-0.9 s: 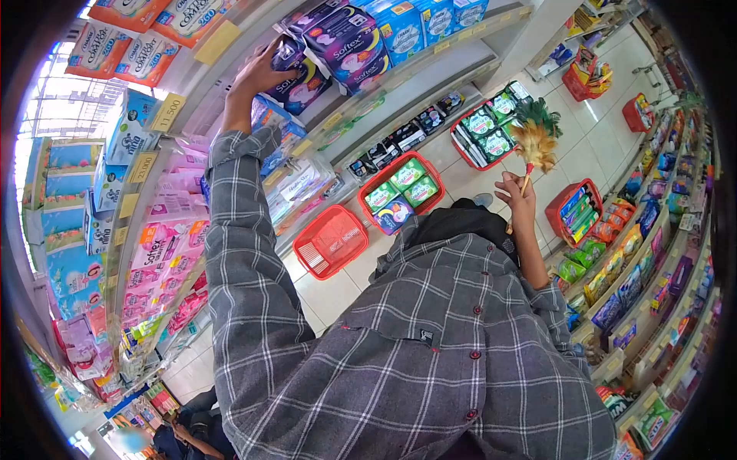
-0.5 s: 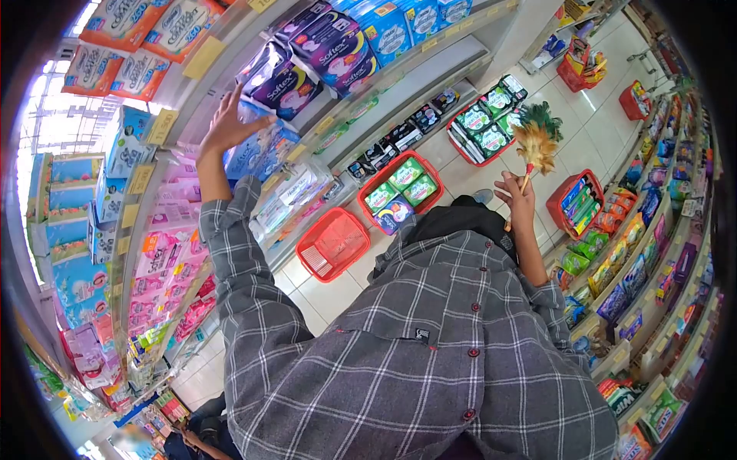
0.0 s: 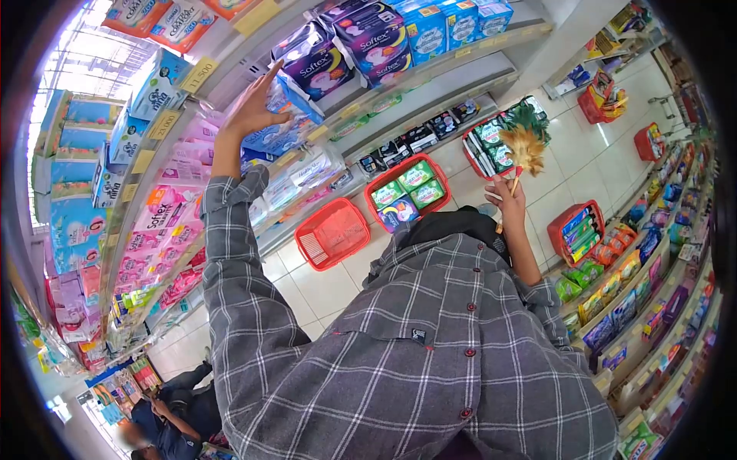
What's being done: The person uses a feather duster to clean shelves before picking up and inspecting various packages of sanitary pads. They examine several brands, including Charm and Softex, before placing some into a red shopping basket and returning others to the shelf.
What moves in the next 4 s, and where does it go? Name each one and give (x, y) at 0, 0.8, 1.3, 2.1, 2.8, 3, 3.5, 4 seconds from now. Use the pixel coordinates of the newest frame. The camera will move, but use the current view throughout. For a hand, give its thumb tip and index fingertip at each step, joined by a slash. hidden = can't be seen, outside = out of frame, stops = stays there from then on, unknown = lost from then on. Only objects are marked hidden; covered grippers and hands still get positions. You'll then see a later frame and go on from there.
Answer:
green and tan feather duster: (524, 145) (525, 143) (535, 156) (533, 184) (455, 269) (457, 274) (490, 232) (546, 219)
dark purple Softex pad pack: (398, 215) (398, 215) (398, 215) (398, 215) (398, 215) (397, 215) (440, 229) (482, 239)
left hand: (289, 114)/(283, 60) (320, 118)/(318, 116) (351, 109)/(349, 98) (344, 138)/(346, 138) (416, 222)/(409, 189) (415, 216)/(411, 189) (451, 233)/(406, 212) (463, 279)/(438, 216)
right hand: (499, 179)/(497, 177) (499, 177)/(500, 177) (508, 184)/(510, 188) (517, 209)/(510, 213) (454, 289)/(469, 290) (457, 292)/(470, 294) (466, 277)/(486, 254) (495, 291)/(502, 245)

